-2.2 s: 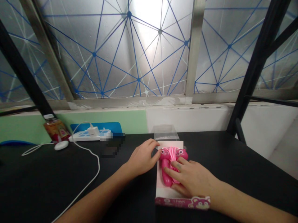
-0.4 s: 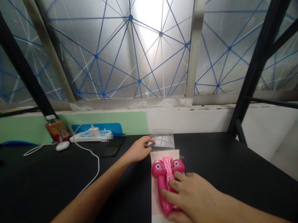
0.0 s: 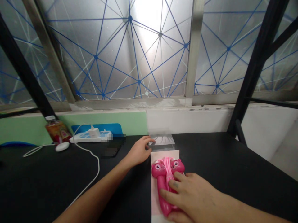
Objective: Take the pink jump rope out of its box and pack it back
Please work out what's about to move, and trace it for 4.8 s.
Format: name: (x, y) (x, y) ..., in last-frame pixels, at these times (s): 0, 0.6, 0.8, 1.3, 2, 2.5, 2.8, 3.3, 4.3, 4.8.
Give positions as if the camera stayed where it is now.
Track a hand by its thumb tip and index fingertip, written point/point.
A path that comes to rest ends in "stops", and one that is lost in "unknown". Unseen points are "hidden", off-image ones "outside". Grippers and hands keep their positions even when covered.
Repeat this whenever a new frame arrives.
pink jump rope: (170, 183) (170, 182) (170, 182) (169, 177) (171, 161) (168, 157) (168, 152) (166, 151) (165, 148) (165, 147)
pink and white cardboard insert: (171, 198) (172, 198) (172, 198) (172, 192) (173, 174) (169, 173) (169, 166) (167, 161) (166, 158) (165, 157)
clear plastic box: (162, 141) (164, 141) (164, 143) (164, 144) (168, 148) (167, 149) (167, 148) (166, 150) (165, 152) (165, 152)
left hand: (149, 150)/(156, 144) (155, 154)/(158, 148) (154, 154)/(159, 147) (150, 154)/(158, 149) (155, 160)/(164, 155) (154, 160)/(162, 155) (156, 159)/(163, 155) (158, 164)/(162, 155) (153, 164)/(159, 156) (153, 164)/(159, 156)
right hand: (168, 222)/(163, 196) (170, 222)/(164, 196) outside/(164, 196) (169, 213)/(163, 187) (166, 181)/(168, 169) (169, 217)/(162, 199) (172, 206)/(163, 189) (178, 167)/(175, 152) (182, 166)/(178, 158) (178, 179)/(174, 169)

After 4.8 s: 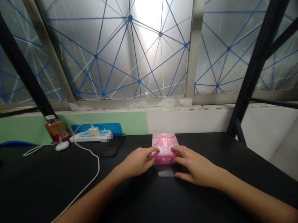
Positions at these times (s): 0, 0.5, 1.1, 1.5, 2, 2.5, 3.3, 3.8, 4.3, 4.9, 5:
pink jump rope: (165, 144) (166, 145) (165, 145) (166, 146) (165, 146) (167, 149) (170, 165) (173, 178) (170, 179) (170, 178) (172, 177)
pink and white cardboard insert: (166, 154) (167, 155) (166, 154) (167, 156) (166, 157) (169, 162) (170, 179) (172, 196) stops
clear plastic box: (165, 148) (166, 150) (165, 149) (166, 150) (165, 151) (167, 148) (167, 137) (166, 138) (164, 139) stops
left hand: (154, 159)/(160, 153) (158, 163)/(161, 156) (157, 161)/(162, 153) (158, 162)/(162, 156) (152, 163)/(161, 156) (159, 157)/(164, 154) (158, 144)/(161, 141) (156, 146)/(157, 141) (158, 166)/(158, 162) (158, 169)/(157, 162) (159, 169)/(158, 161)
right hand: (179, 175)/(174, 164) (180, 161)/(176, 157) (179, 158)/(173, 150) (181, 162)/(173, 155) (181, 163)/(174, 156) (182, 178)/(174, 156) unknown

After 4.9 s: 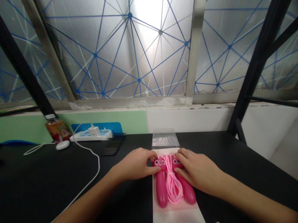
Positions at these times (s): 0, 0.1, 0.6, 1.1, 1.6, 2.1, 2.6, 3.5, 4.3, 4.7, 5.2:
pink jump rope: (173, 178) (174, 177) (174, 173) (173, 179) (170, 163) (174, 157) (174, 150) (167, 146) stops
pink and white cardboard insert: (174, 197) (174, 197) (177, 188) (175, 195) (174, 177) (175, 178) (175, 165) (168, 155) stops
clear plastic box: (165, 139) (165, 139) (167, 137) (165, 140) (167, 144) (171, 143) (172, 145) (168, 148) (169, 150) stops
left hand: (160, 169)/(158, 161) (161, 169)/(160, 161) (157, 150)/(159, 142) (154, 151)/(158, 146) (154, 156)/(161, 150) (158, 155)/(166, 150) (161, 158)/(167, 153) (160, 168)/(162, 150) (157, 164)/(162, 156) (156, 161)/(160, 156) (157, 162)/(160, 157)
right hand: (177, 169)/(175, 161) (174, 181)/(170, 167) (174, 203)/(164, 183) outside/(166, 193) (168, 183)/(163, 169) outside/(171, 214) (176, 207)/(169, 187) (180, 161)/(177, 149) (188, 164)/(180, 155) (185, 163)/(177, 160) (181, 172)/(178, 167)

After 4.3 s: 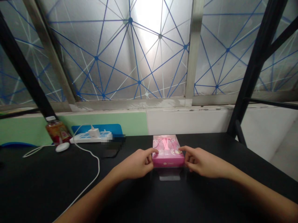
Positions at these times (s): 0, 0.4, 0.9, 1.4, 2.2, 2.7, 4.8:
pink jump rope: (167, 146) (166, 145) (165, 145) (166, 145) (167, 146) (167, 146) (172, 173)
pink and white cardboard insert: (168, 156) (166, 155) (166, 155) (167, 156) (168, 156) (168, 157) (173, 191)
clear plastic box: (167, 150) (166, 149) (165, 150) (166, 150) (167, 150) (167, 151) (167, 138)
left hand: (155, 163)/(161, 156) (155, 161)/(158, 156) (156, 161)/(159, 156) (159, 161)/(160, 156) (158, 162)/(162, 155) (153, 163)/(161, 155) (157, 143)/(159, 139)
right hand: (185, 163)/(178, 155) (183, 162)/(175, 159) (178, 171)/(175, 166) (179, 159)/(174, 155) (182, 162)/(174, 156) (186, 164)/(174, 156) (184, 211)/(181, 216)

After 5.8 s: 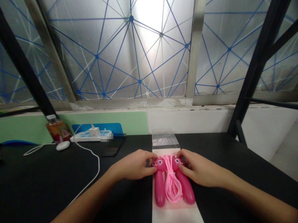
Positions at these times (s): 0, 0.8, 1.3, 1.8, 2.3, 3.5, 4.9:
pink jump rope: (172, 177) (177, 175) (176, 173) (174, 175) (173, 160) (169, 149) (169, 145)
pink and white cardboard insert: (173, 196) (178, 194) (178, 188) (175, 190) (175, 175) (170, 160) (169, 155)
clear plastic box: (165, 139) (165, 139) (168, 137) (167, 141) (171, 145) (168, 147) (169, 150)
left hand: (160, 169)/(161, 166) (166, 166)/(167, 159) (159, 150)/(161, 142) (156, 151)/(160, 147) (157, 158)/(166, 149) (160, 156)/(163, 152) (157, 161)/(162, 155)
right hand: (181, 166)/(178, 163) (174, 206)/(163, 180) (174, 205)/(164, 179) (171, 210)/(165, 183) (170, 187)/(166, 170) (182, 169)/(175, 153) (183, 167)/(180, 166)

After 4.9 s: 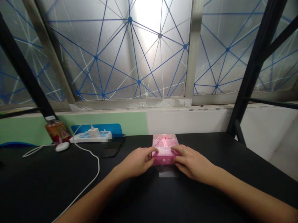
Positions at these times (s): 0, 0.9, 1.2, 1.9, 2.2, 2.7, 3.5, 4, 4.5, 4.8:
pink jump rope: (165, 144) (162, 144) (165, 145) (164, 145) (165, 146) (165, 151) (169, 165) (172, 174) (169, 174) (168, 175)
pink and white cardboard insert: (166, 154) (162, 153) (166, 154) (165, 155) (166, 156) (167, 163) (169, 179) (171, 192) stops
clear plastic box: (165, 149) (162, 148) (165, 149) (164, 149) (166, 151) (166, 146) (165, 139) stops
left hand: (154, 160)/(159, 154) (154, 161)/(155, 155) (157, 158)/(157, 155) (153, 160)/(158, 154) (154, 161)/(159, 157) (157, 158)/(161, 153) (156, 145)/(158, 141) (160, 167)/(160, 159) (157, 167)/(156, 160) (158, 167)/(156, 160)
right hand: (179, 166)/(176, 165) (175, 158)/(170, 152) (178, 159)/(173, 151) (181, 160)/(170, 152) (177, 158)/(172, 154) (176, 189)/(166, 177) unknown

